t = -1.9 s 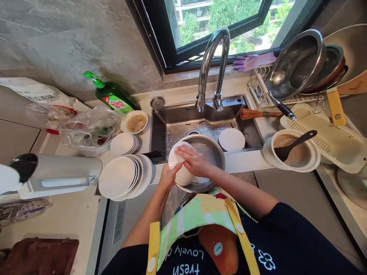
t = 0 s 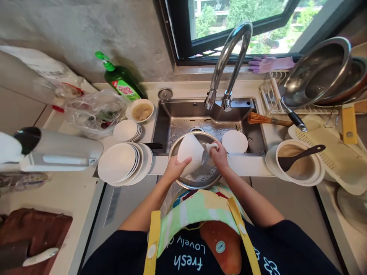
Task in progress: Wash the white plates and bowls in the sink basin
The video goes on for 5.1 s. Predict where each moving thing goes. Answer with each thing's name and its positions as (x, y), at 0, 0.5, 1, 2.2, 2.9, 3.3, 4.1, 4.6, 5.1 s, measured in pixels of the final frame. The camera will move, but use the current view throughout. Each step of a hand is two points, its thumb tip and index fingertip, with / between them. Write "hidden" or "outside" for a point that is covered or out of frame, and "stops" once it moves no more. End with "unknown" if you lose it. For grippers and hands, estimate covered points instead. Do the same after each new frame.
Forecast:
large white bowl: (190, 154) (194, 158) (197, 158) (194, 158) (192, 157) (195, 157) (197, 160) stops
small white dishcloth: (211, 147) (207, 146) (202, 159) (199, 152) (191, 168) (187, 160) (183, 152) (200, 160) (194, 168)
left hand: (191, 159)/(191, 156) (200, 177)/(203, 175) (196, 174)/(181, 152) (184, 157)/(182, 148) (177, 157)/(183, 154) stops
right hand: (213, 148)/(210, 147) (207, 145)/(205, 147) (203, 157)/(200, 156) (202, 157)/(197, 154) (189, 169)/(188, 166) (189, 156)/(187, 153) (187, 151)/(184, 148) (200, 169)/(198, 165) (194, 170)/(192, 167)

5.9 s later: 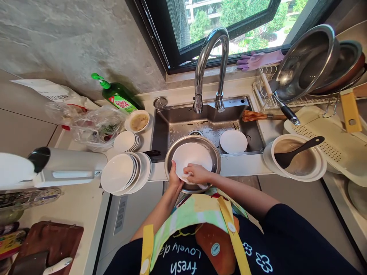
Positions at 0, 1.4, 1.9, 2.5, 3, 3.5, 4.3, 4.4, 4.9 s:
large white bowl: (192, 162) (185, 150) (191, 140) (200, 134) (194, 136) (179, 141) (164, 145) (162, 146) (157, 142)
stack of white bowls: (118, 173) (118, 173) (118, 173) (118, 173) (122, 173) (124, 174) (130, 177) (129, 177) (117, 182)
left hand: (173, 160)/(182, 159) (168, 152)/(167, 146) (192, 150)/(192, 144) (196, 164)/(197, 158) (121, 191)/(118, 189) (127, 186)/(124, 183) (124, 188)/(125, 183) (124, 188)/(125, 183) (113, 193)/(115, 188)
right hand: (189, 176)/(187, 176) (197, 141)/(197, 140) (205, 135)/(205, 133) (209, 131)/(212, 128) (199, 139)/(204, 135) (180, 145)/(186, 140) (162, 146)/(168, 142) (161, 146)/(167, 142) (161, 141)/(166, 139)

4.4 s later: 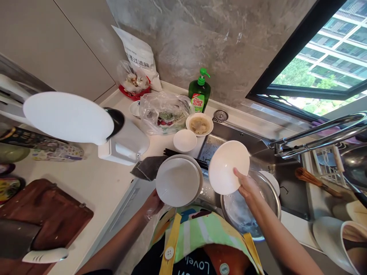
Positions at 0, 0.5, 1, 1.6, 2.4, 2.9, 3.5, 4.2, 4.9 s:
large white bowl: (229, 167) (224, 161) (187, 177) (194, 189) hidden hidden (178, 185) stops
large white bowl: (200, 181) (196, 182) (182, 175) (200, 177) (158, 176) (155, 185) (158, 175) (145, 162) (160, 158)
stack of white bowls: (178, 182) (168, 182) (148, 174) (171, 176) (181, 190) (182, 181) (201, 170) (195, 183) (185, 182)
left hand: (169, 192)/(168, 185) (161, 195)/(160, 187) (143, 191)/(145, 179) (161, 191)/(161, 182) (173, 194)/(172, 179) (172, 193)/(169, 174) (151, 192)/(150, 174) (138, 187)/(136, 173) (154, 178)/(150, 162)
right hand: (233, 169)/(234, 166) (235, 164)/(236, 163) (201, 171)/(199, 171) (201, 169)/(201, 166) (196, 169)/(195, 162) (193, 170)/(193, 160) (208, 168)/(210, 156) (203, 176)/(204, 166) (200, 170)/(199, 164)

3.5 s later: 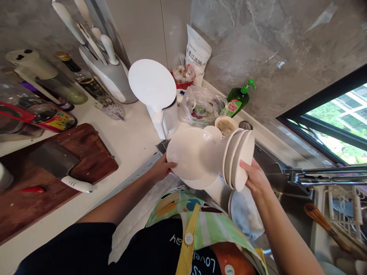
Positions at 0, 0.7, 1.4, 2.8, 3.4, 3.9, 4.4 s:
large white bowl: (189, 153) (189, 137) (194, 140) (287, 210) (299, 231) (292, 221) (296, 227)
stack of white bowls: (236, 159) (219, 171) (206, 169) (204, 165) stops
left hand: (179, 165)/(179, 151) (177, 154)/(174, 143) (186, 154)/(183, 140) (280, 203)/(274, 198) (308, 226)/(302, 215) (290, 202)/(286, 200) (306, 204)/(301, 205)
right hand: (238, 162)/(238, 154) (225, 169)/(225, 163) (219, 165)/(219, 160) (316, 246)/(321, 233) (318, 253)/(306, 237) (307, 230)/(304, 223) (292, 223)/(269, 217)

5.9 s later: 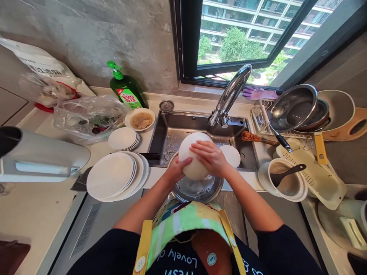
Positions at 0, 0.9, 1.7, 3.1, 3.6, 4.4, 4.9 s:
large white bowl: (196, 156) (184, 165) (186, 168) (185, 162) (190, 168) (187, 168) (186, 169)
small white dishcloth: hidden hidden (197, 164) (186, 156) (206, 164) (206, 156) (202, 157)
left hand: (192, 159)/(195, 151) (181, 168)/(184, 163) (187, 172)/(189, 167) (188, 174)/(189, 167) (185, 169)/(185, 165) (181, 171)/(186, 164) (182, 172)/(185, 169)
right hand: (198, 156)/(189, 149) (202, 167)/(200, 161) (200, 171)/(194, 157) (191, 158)/(184, 150) (203, 158)/(202, 160) (204, 153)/(202, 157) (201, 161)/(200, 158)

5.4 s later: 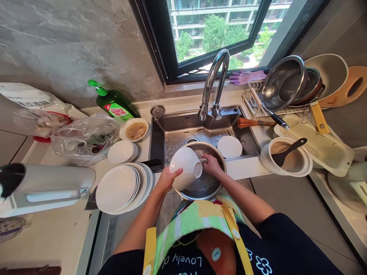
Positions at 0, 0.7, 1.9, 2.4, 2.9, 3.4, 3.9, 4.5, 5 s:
small white dishcloth: (203, 160) (186, 155) (198, 152) (206, 156) (207, 159) (200, 150) (201, 163) (177, 166) (196, 151)
left hand: (182, 170)/(184, 166) (190, 170)/(188, 165) (188, 169)/(187, 166) (180, 164)/(181, 163) (182, 180)/(184, 166) (182, 172)/(185, 169) (180, 170)/(181, 167) (185, 171)/(183, 169) (182, 173)/(183, 170)
right hand: (205, 164)/(199, 159) (188, 161)/(181, 152) (197, 151)/(192, 150) (203, 157)/(203, 159) (205, 157)/(203, 159) (199, 152)/(198, 154) (203, 166)/(199, 161) (181, 166)/(175, 162) (196, 152)/(195, 155)

